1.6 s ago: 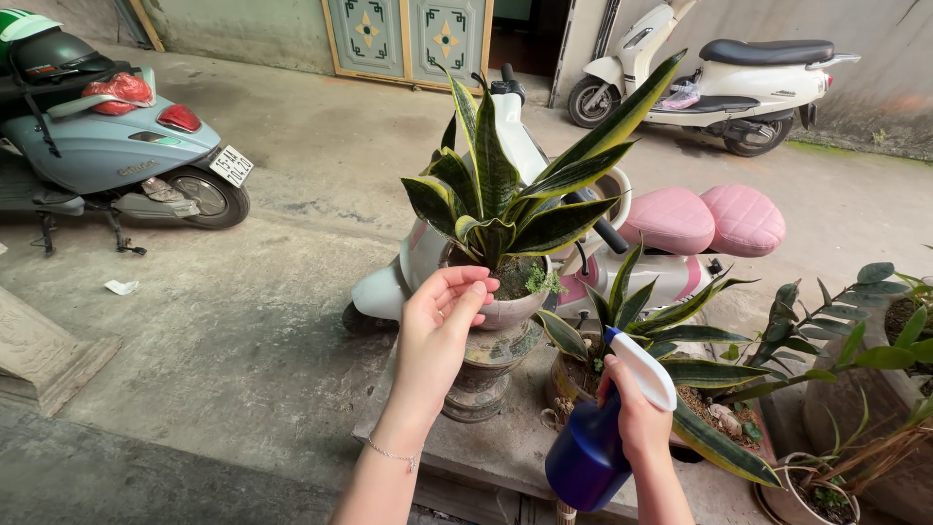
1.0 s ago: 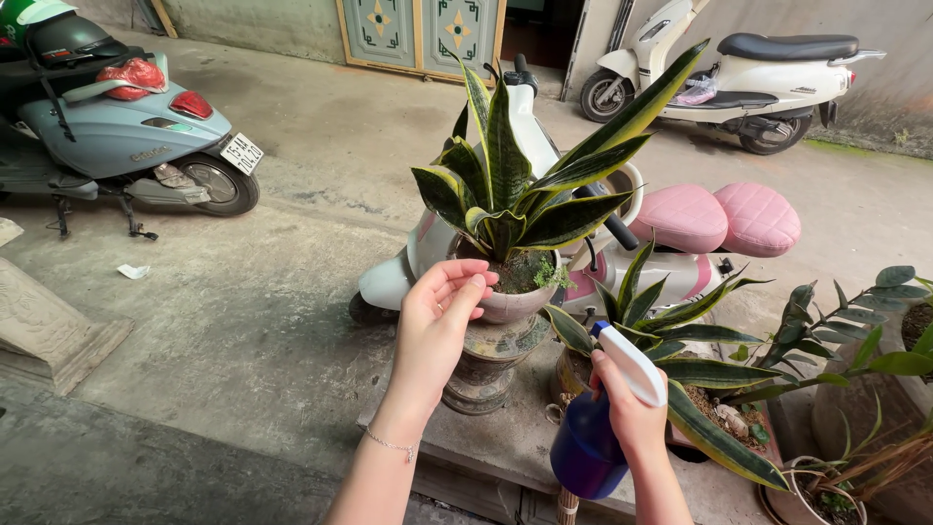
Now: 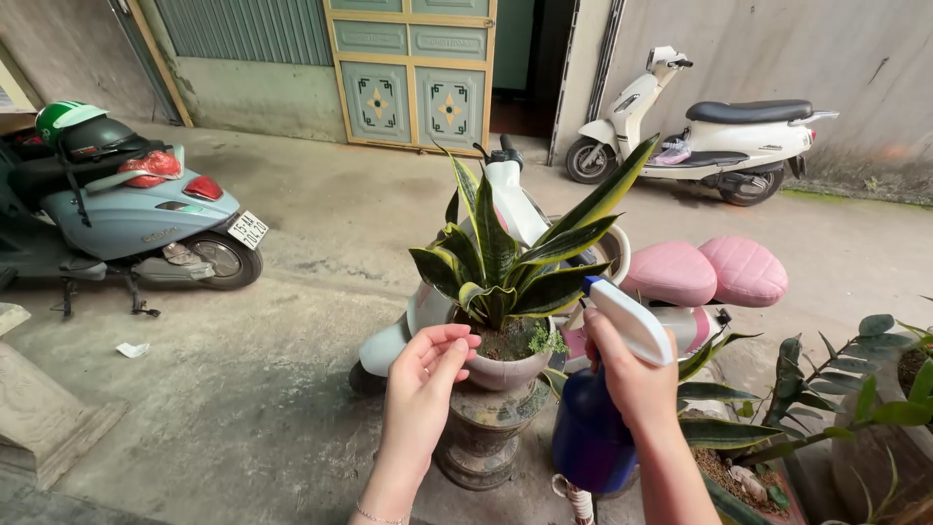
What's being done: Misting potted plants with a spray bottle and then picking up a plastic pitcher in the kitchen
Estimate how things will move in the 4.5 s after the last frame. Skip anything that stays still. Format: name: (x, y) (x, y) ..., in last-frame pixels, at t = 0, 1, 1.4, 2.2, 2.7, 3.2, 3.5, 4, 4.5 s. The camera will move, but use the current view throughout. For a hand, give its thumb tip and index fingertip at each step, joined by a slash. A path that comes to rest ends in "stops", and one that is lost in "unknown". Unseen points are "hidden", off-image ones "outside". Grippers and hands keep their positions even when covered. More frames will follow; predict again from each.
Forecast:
blue plastic spray bottle: (595, 426) (591, 363) (601, 362) (595, 491) (579, 509) (578, 509) (587, 509) (575, 499) (501, 482)
white and blue spray head with tube: (630, 319) (623, 246) (632, 241) (610, 375) (607, 407) (603, 412) (608, 408) (603, 401) (488, 408)
left hand: (462, 344)/(472, 335) (439, 282)/(449, 273) (443, 272)/(450, 259) (527, 439)/(509, 398) (503, 422)/(485, 385) (492, 412)/(479, 379) (482, 403)/(470, 374) (529, 438)/(507, 380) (514, 408)/(499, 377)
right hand: (591, 314)/(592, 341) (582, 242)/(587, 281) (578, 237)/(579, 277) (570, 361)/(573, 387) (572, 395)/(584, 438) (567, 403)/(578, 449) (573, 397)/(579, 414) (570, 395)/(577, 398) (481, 465)/(502, 396)

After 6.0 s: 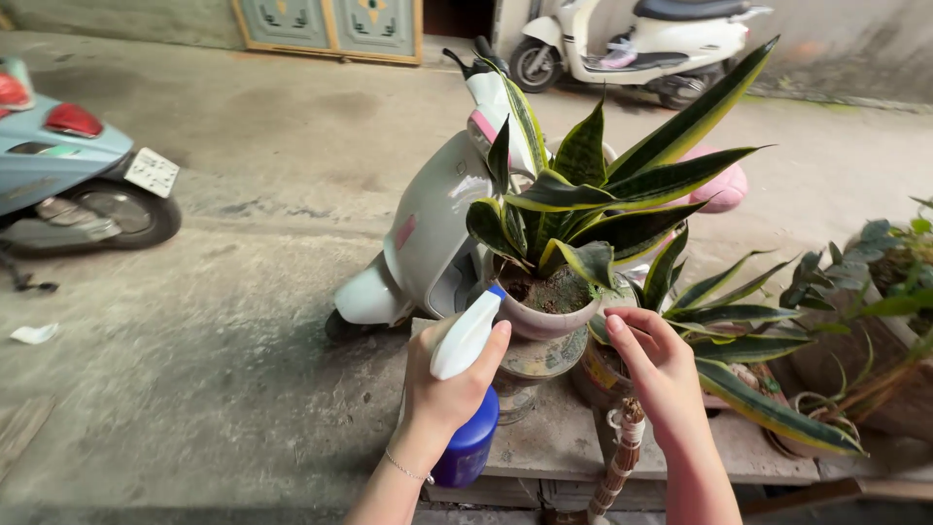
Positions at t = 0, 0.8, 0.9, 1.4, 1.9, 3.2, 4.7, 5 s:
blue plastic spray bottle: (464, 435) (403, 396) (402, 398) (401, 400) (411, 419) (410, 439) (477, 463) (521, 469)
white and blue spray head with tube: (466, 334) (401, 309) (407, 314) (413, 317) (441, 324) (457, 346) (515, 368) (595, 395)
left hand: (504, 325)/(473, 362) (440, 302)/(409, 338) (447, 309)/(406, 343) (452, 312)/(443, 327) (478, 325)/(464, 339) (486, 348)/(449, 375) (550, 394)/(516, 340) (551, 445)/(513, 337)
right hand: (612, 323)/(605, 316) (572, 348)/(572, 349) (571, 350)/(571, 352) (581, 351)/(579, 354) (600, 370)/(599, 370) (610, 382)/(608, 386) (475, 408)/(519, 352) (551, 383)/(588, 379)

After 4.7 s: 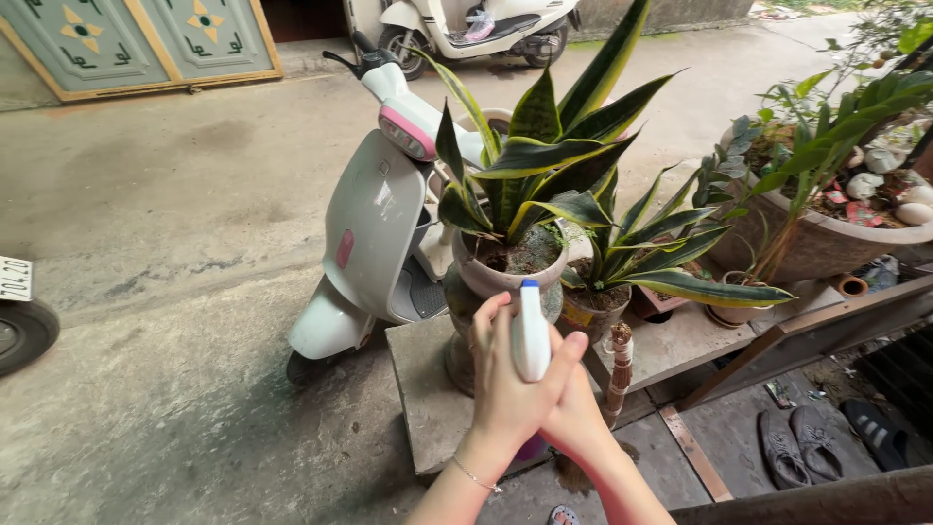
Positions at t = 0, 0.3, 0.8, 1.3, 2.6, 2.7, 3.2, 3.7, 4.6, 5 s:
blue plastic spray bottle: (531, 430) (562, 420) (590, 406) (626, 381) (661, 336) (666, 336) (680, 340) (688, 350) (760, 398) (766, 400)
white and blue spray head with tube: (531, 332) (600, 331) (623, 321) (647, 297) (681, 250) (685, 249) (697, 250) (693, 258) (763, 305) (765, 306)
left hand: (576, 342)/(522, 308) (592, 385)/(517, 307) (525, 351)/(491, 311) (562, 319)/(527, 295) (585, 295)/(562, 276) (583, 295)/(563, 275) (592, 301)/(573, 282) (605, 312)/(583, 296) (664, 322)/(645, 304) (663, 319)/(645, 301)
right hand: (506, 383)/(526, 319) (561, 335)/(588, 320) (585, 328)/(588, 324) (609, 309)/(610, 329) (638, 266)/(654, 290) (642, 264)/(642, 267) (654, 267)/(655, 270) (654, 280)/(646, 265) (729, 309)/(730, 312) (733, 308)/(732, 309)

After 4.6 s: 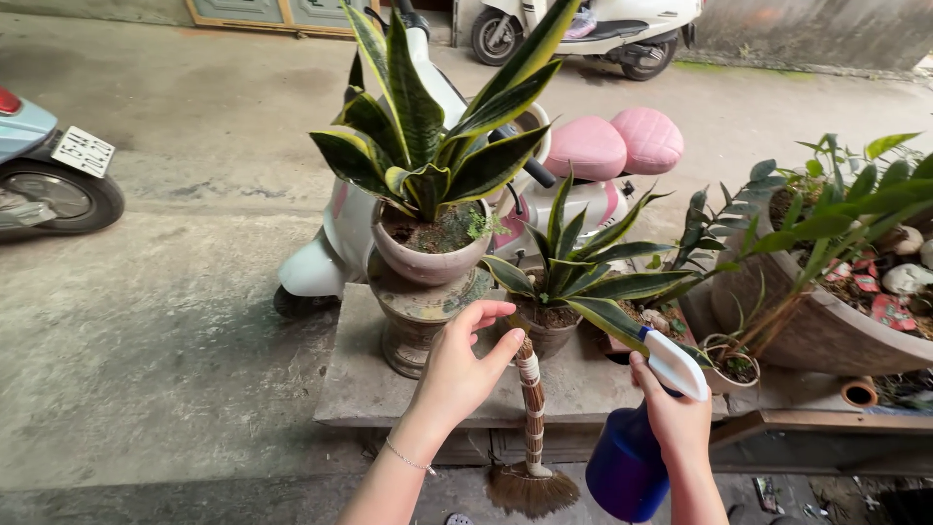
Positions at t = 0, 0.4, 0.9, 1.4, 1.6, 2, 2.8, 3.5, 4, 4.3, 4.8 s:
blue plastic spray bottle: (631, 461) (635, 466) (639, 463) (638, 461) (634, 452) (636, 443) (700, 519) (676, 493) (644, 451) (631, 442) (631, 436)
white and blue spray head with tube: (675, 365) (676, 366) (693, 367) (687, 365) (682, 359) (691, 358) (755, 421) (711, 391) (695, 367) (687, 356) (683, 357)
left hand: (519, 337)/(514, 314) (521, 334)/(517, 311) (524, 332)/(520, 311) (521, 329)/(517, 310) (518, 328)/(515, 307) (517, 328)/(514, 308) (585, 339)/(584, 320) (562, 333)/(562, 312) (539, 328)/(537, 308) (520, 324)/(518, 306) (523, 317)/(521, 299)
right hand: (635, 357)/(641, 361) (638, 356)/(645, 360) (656, 354)/(664, 353) (648, 356)/(661, 351) (643, 350)/(655, 350) (650, 349)/(661, 348) (705, 408)/(712, 414) (670, 383)/(680, 370) (653, 354)/(661, 351) (647, 346)/(661, 337) (642, 348)/(648, 342)

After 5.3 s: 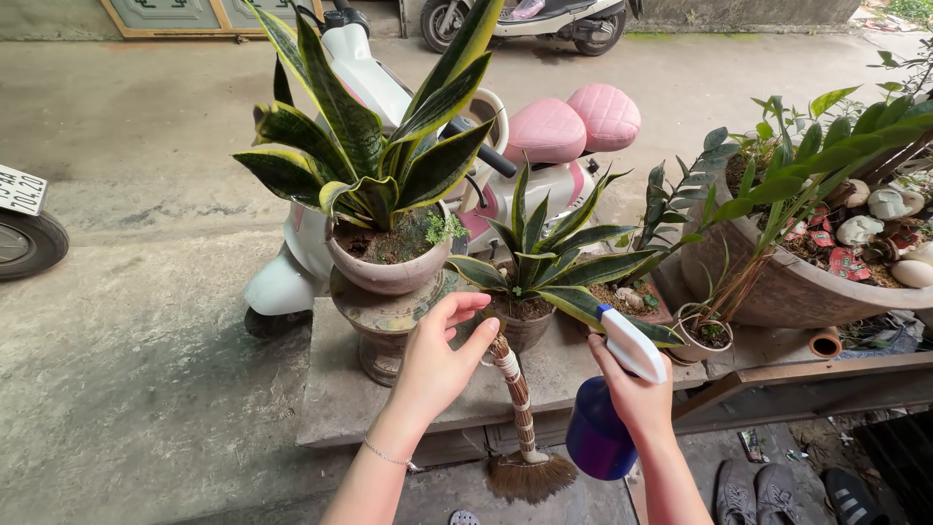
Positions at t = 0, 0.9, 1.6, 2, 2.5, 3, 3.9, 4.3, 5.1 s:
blue plastic spray bottle: (604, 426) (611, 441) (517, 399) (524, 400) (542, 415) (547, 390) (502, 398) (495, 395) (518, 349)
white and blue spray head with tube: (633, 344) (640, 348) (499, 310) (540, 307) (546, 312) (536, 303) (496, 290) (474, 301) (91, 331)
left hand: (493, 325)/(489, 306) (539, 358)/(527, 324) (508, 312)/(487, 306) (443, 287)/(507, 278) (559, 357)/(576, 329) (548, 331)/(535, 301) (524, 322)/(479, 309) (479, 346)/(469, 305) (159, 317)/(136, 310)
right hand: (593, 341)/(606, 357) (595, 357)/(598, 338) (513, 383)/(508, 342) (531, 374)/(521, 352) (549, 377)/(531, 356) (536, 353)/(542, 326) (485, 359)/(491, 349) (469, 372)/(472, 342) (454, 322)/(468, 292)

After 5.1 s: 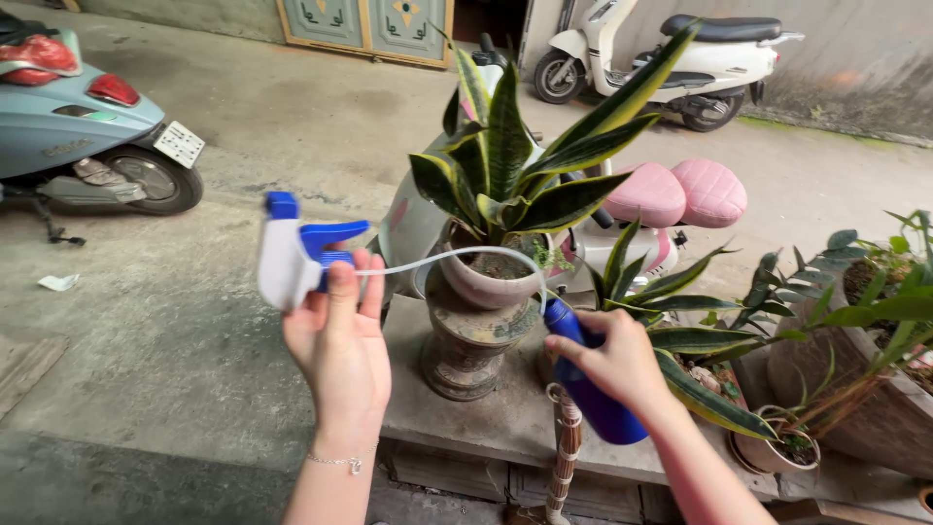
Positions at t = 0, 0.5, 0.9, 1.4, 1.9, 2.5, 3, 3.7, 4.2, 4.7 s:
blue plastic spray bottle: (601, 386) (617, 307) (622, 282) (631, 263) (632, 251) (633, 220) (628, 223) (619, 267) (622, 243) (624, 242)
white and blue spray head with tube: (292, 258) (271, 282) (290, 296) (297, 299) (301, 300) (318, 297) (312, 302) (338, 290) (300, 246) (271, 242)
left hand: (342, 261)/(319, 252) (315, 285)/(296, 275) (336, 303)/(317, 289) (338, 310)/(337, 296) (343, 311)/(339, 293) (359, 310)/(355, 293) (355, 313)/(351, 298) (373, 305)/(370, 287) (325, 265)/(330, 246) (291, 266)/(304, 248)
right hand: (545, 343)/(561, 319) (542, 282)/(567, 276) (541, 277)/(562, 260) (561, 267)/(565, 254) (566, 246)/(565, 250) (566, 249)/(563, 232) (562, 251)/(551, 233) (550, 267)/(551, 249) (549, 256)/(551, 263) (554, 242)/(553, 234)

